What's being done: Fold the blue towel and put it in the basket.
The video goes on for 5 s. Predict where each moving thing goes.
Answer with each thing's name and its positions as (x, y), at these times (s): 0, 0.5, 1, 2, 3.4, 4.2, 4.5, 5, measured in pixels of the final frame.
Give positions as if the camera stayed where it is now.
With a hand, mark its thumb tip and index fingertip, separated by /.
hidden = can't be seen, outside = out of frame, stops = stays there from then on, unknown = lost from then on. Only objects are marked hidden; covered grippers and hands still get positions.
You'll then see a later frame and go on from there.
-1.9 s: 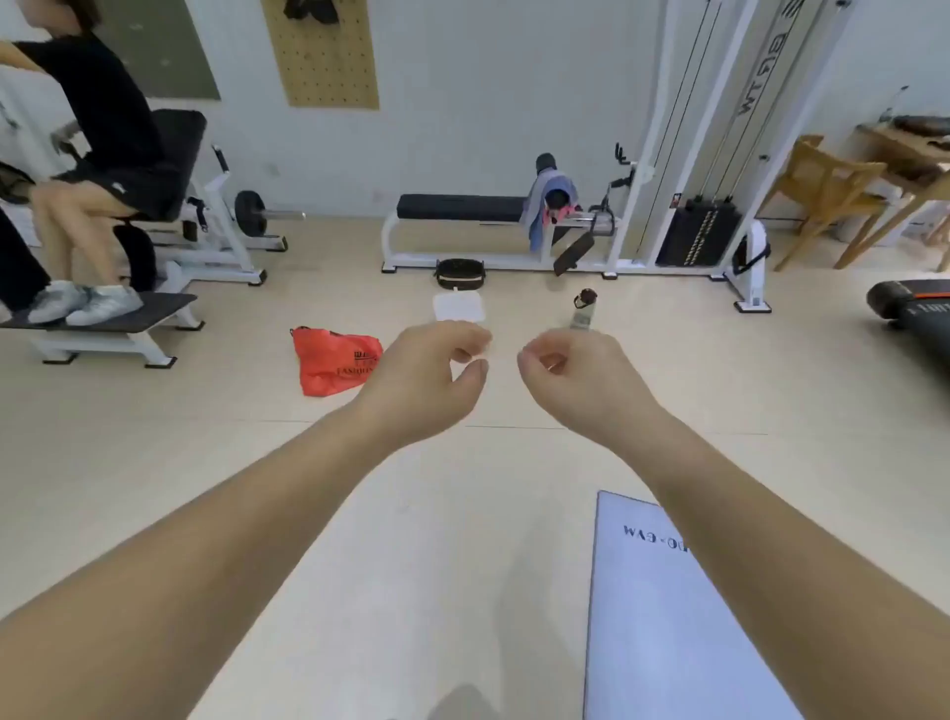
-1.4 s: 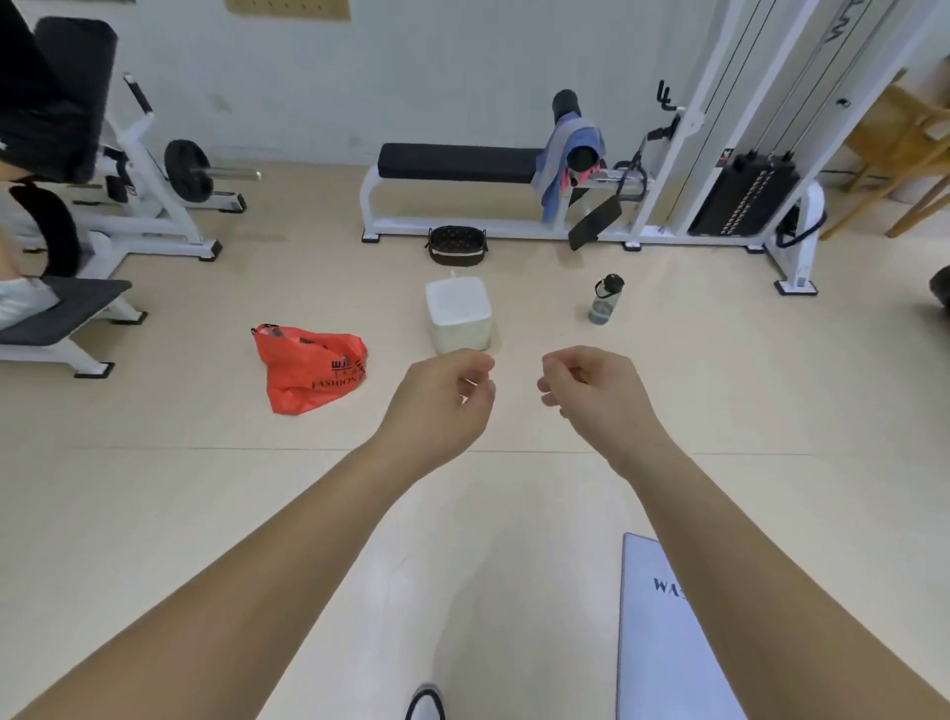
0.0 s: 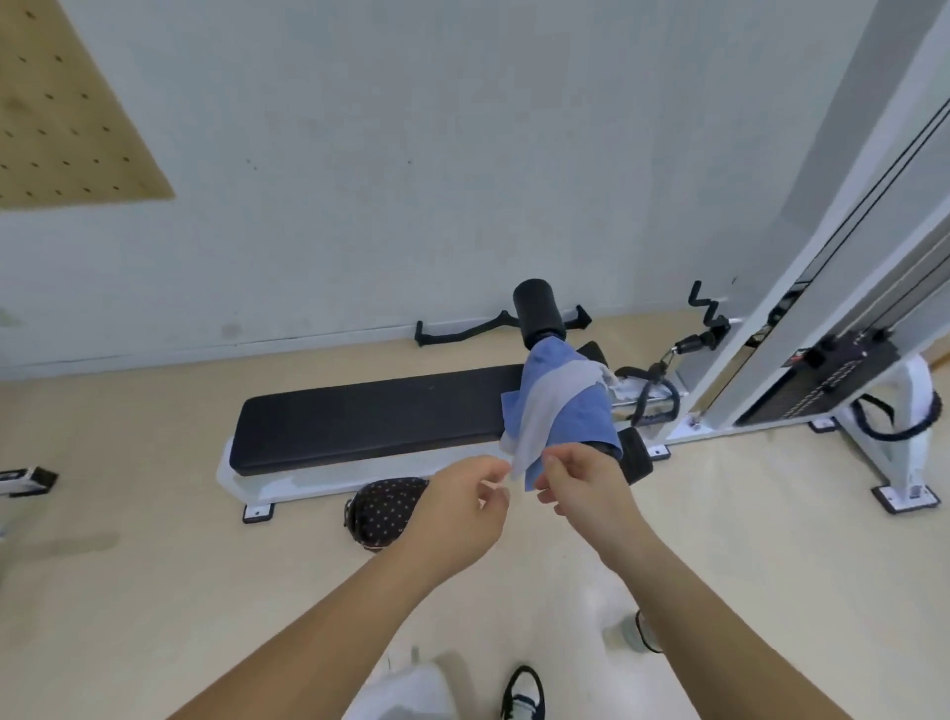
blue towel: (536, 374) (536, 374) (547, 362) (403, 426) (382, 445) (381, 421) (370, 424) (370, 424)
left hand: (502, 485)/(513, 469) (502, 346)/(513, 337) (552, 366)/(556, 354) (436, 375)/(434, 374) (301, 418)/(311, 418) (324, 391)/(325, 378) (347, 415)/(338, 398) (330, 414)/(319, 399)
right hand: (550, 458)/(539, 463) (561, 350)/(562, 343) (565, 369)/(566, 366) (437, 391)/(430, 373) (468, 396)/(466, 394) (450, 377)/(451, 364) (381, 416)/(392, 397) (374, 421)/(382, 401)

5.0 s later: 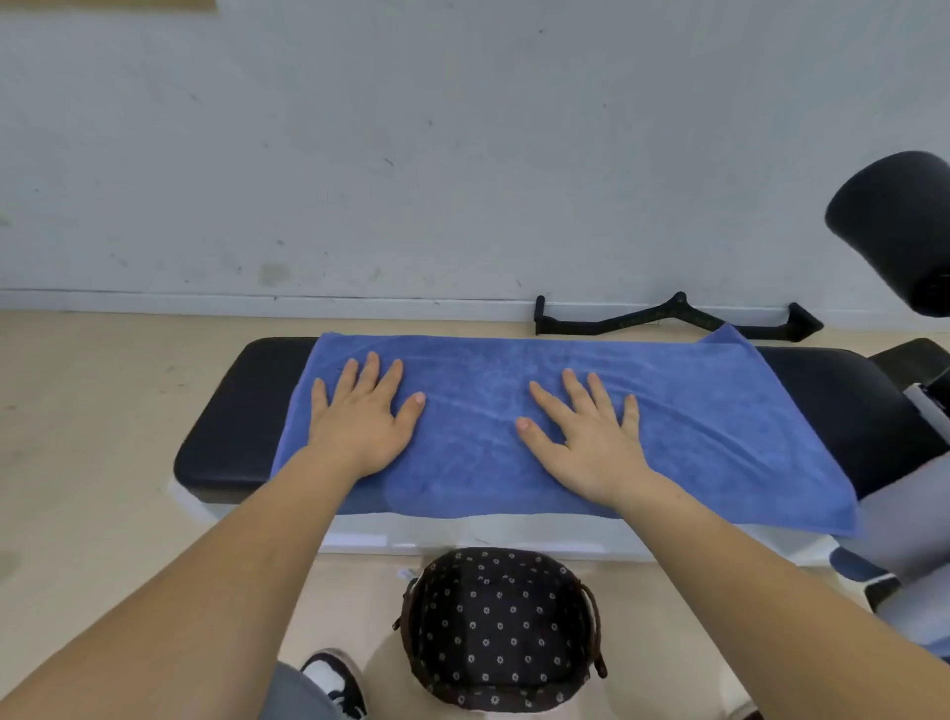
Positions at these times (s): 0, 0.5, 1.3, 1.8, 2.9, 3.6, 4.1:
blue towel: (534, 423) (534, 423) (668, 380) (899, 458) (515, 430) (547, 442) (586, 460)
left hand: (414, 393)/(394, 360) (620, 441)/(607, 407) (770, 368)/(755, 382) (875, 316)/(890, 292) (444, 378)/(429, 352) (468, 399)/(454, 390) (528, 418)/(502, 374)
right hand: (521, 422)/(534, 382) (777, 426)/(783, 422) (809, 473)/(852, 497) (907, 462)/(900, 454) (528, 388)/(530, 388) (645, 434)/(652, 442) (606, 391)/(612, 370)

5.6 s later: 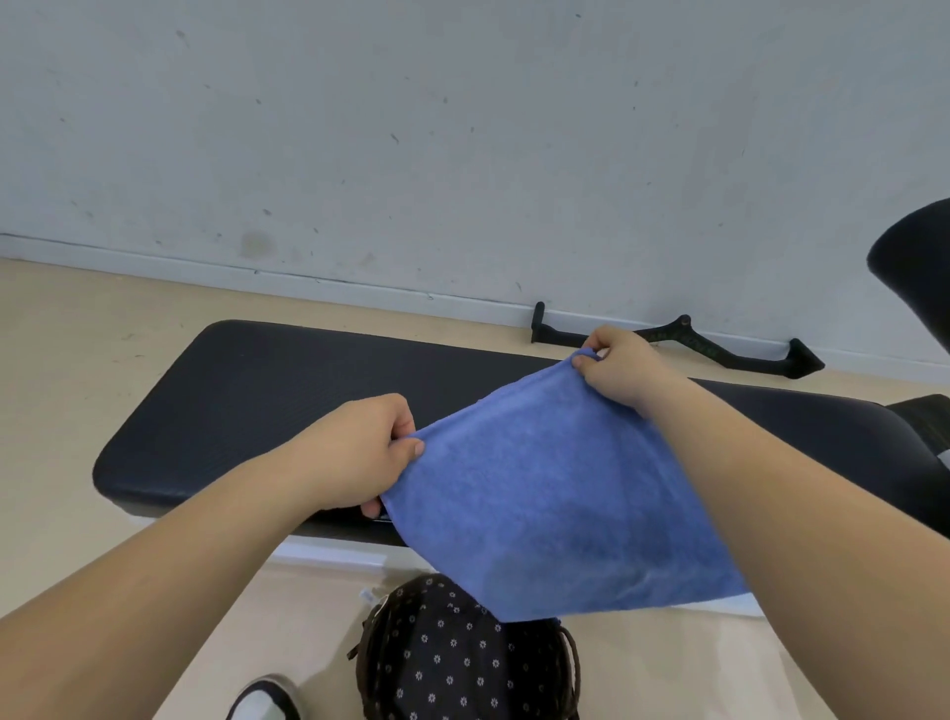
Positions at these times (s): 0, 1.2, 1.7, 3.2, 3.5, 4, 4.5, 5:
blue towel: (557, 497) (759, 554) (742, 662) (583, 476) (607, 474) (609, 472) (621, 475) (615, 465)
left hand: (418, 435)/(404, 445) (628, 399)/(601, 395) (563, 467)/(576, 475) (473, 337)/(479, 339) (551, 440)/(549, 394) (461, 564)/(540, 479) (503, 540)/(515, 535) (556, 600)/(556, 482)
right hand: (580, 354)/(583, 360) outside outside (701, 382)/(700, 366) (684, 403)/(670, 359) (626, 619)/(640, 491) (564, 610)/(595, 520) (607, 550)/(619, 583)

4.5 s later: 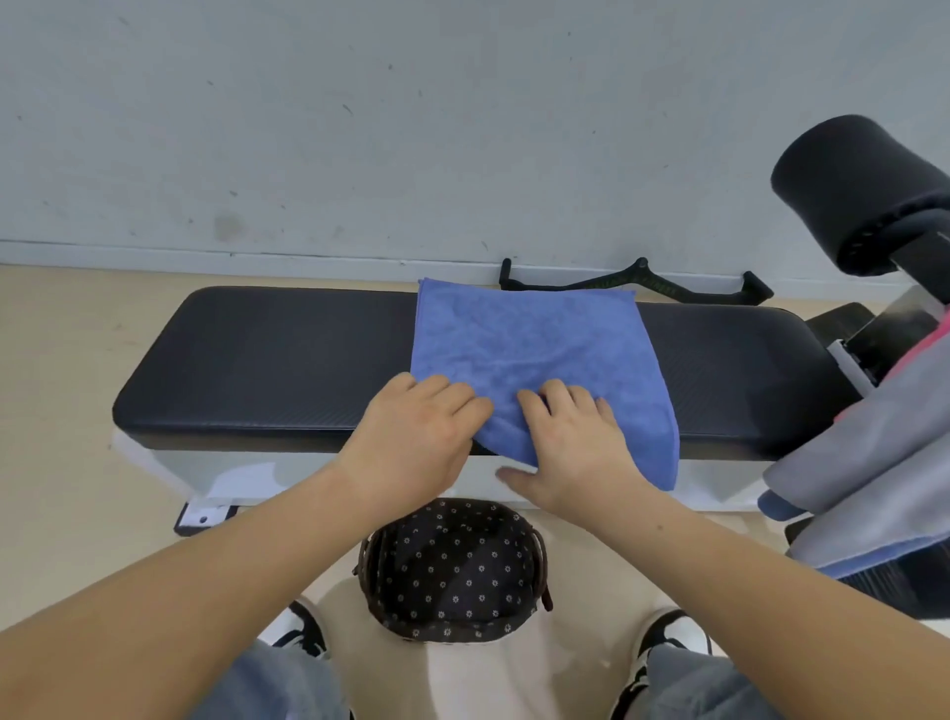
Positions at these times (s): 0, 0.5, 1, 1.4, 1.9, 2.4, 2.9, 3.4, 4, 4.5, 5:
blue towel: (542, 371) (533, 362) (539, 366) (537, 366) (543, 408) (531, 380) (532, 380) (524, 374) (520, 366) (599, 384) (624, 383)
left hand: (447, 425)/(460, 425) (493, 468)/(488, 381) (466, 413)/(476, 413) (423, 403)/(444, 408) (416, 401)/(433, 414) (430, 320)/(431, 330) (443, 329)/(424, 310) (450, 327)/(440, 336) (461, 310)/(453, 322) (613, 323)/(611, 320) (604, 345)/(612, 328)
right hand: (506, 482)/(531, 416) (528, 425)/(544, 454) (539, 456)/(532, 436) (672, 465)/(639, 460) (704, 432)/(711, 444) (645, 343)/(646, 364) (647, 329)/(645, 335) (545, 386)/(549, 343) (538, 391)/(541, 358) (665, 348)/(654, 383) (654, 357)/(671, 389)

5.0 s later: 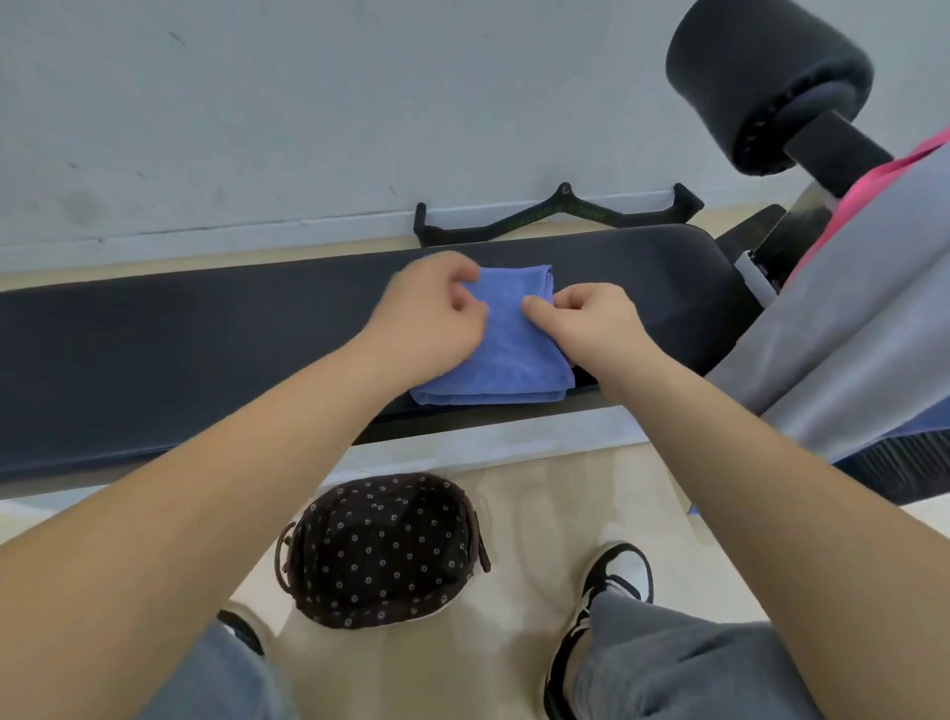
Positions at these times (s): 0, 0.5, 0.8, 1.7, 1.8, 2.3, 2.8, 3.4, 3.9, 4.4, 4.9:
blue towel: (502, 338) (477, 333) (469, 333) (461, 323) (467, 322) (476, 333) (418, 413) (368, 575) (357, 537) (343, 536) (345, 542)
left hand: (467, 300)/(478, 277) (449, 310)/(403, 336) (459, 327)/(437, 331) (457, 319)/(458, 339) (469, 314)/(467, 327) (487, 323)/(478, 305) (445, 426)/(447, 377) (372, 534)/(381, 508) (329, 511)/(325, 510) (351, 577)/(355, 549) (356, 594)/(365, 534)
right hand: (531, 303)/(554, 338) (539, 304)/(549, 321) (492, 310)/(504, 252) (461, 352)/(472, 344) (488, 355)/(489, 355) (503, 289)/(513, 304) (453, 359)/(435, 367) (379, 547)/(375, 541) (372, 549)/(370, 538) (356, 561)/(348, 552) (389, 534)/(386, 542)

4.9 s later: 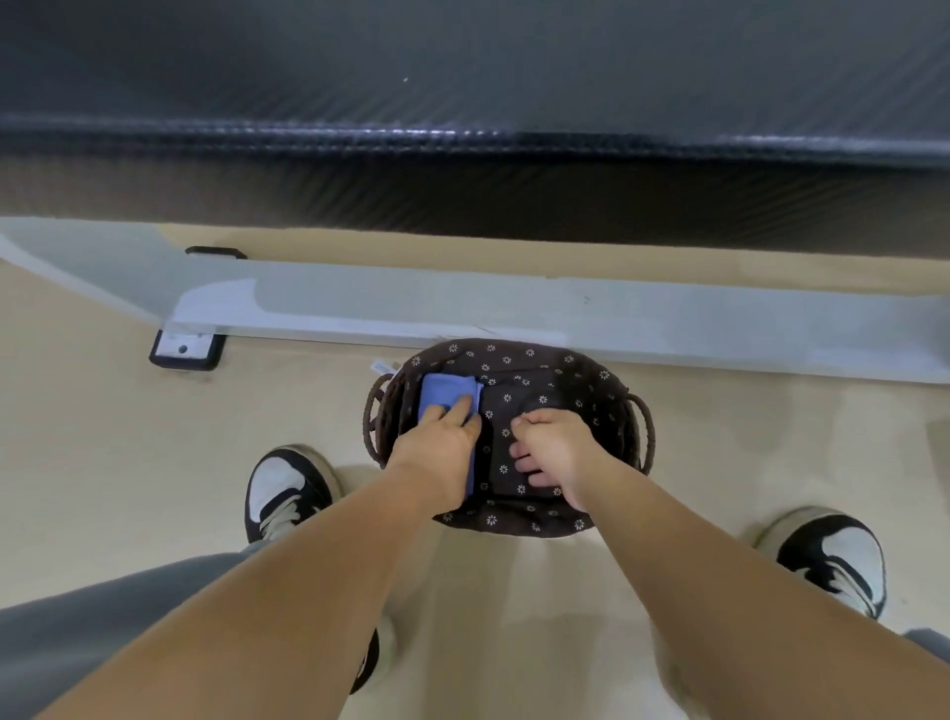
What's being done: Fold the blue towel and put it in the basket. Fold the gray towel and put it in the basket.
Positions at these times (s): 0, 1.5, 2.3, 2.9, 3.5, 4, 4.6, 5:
blue towel: (450, 416) hidden (449, 437) stops
gray towel: hidden hidden hidden hidden (927, 87) (747, 129) (787, 101) (840, 72)

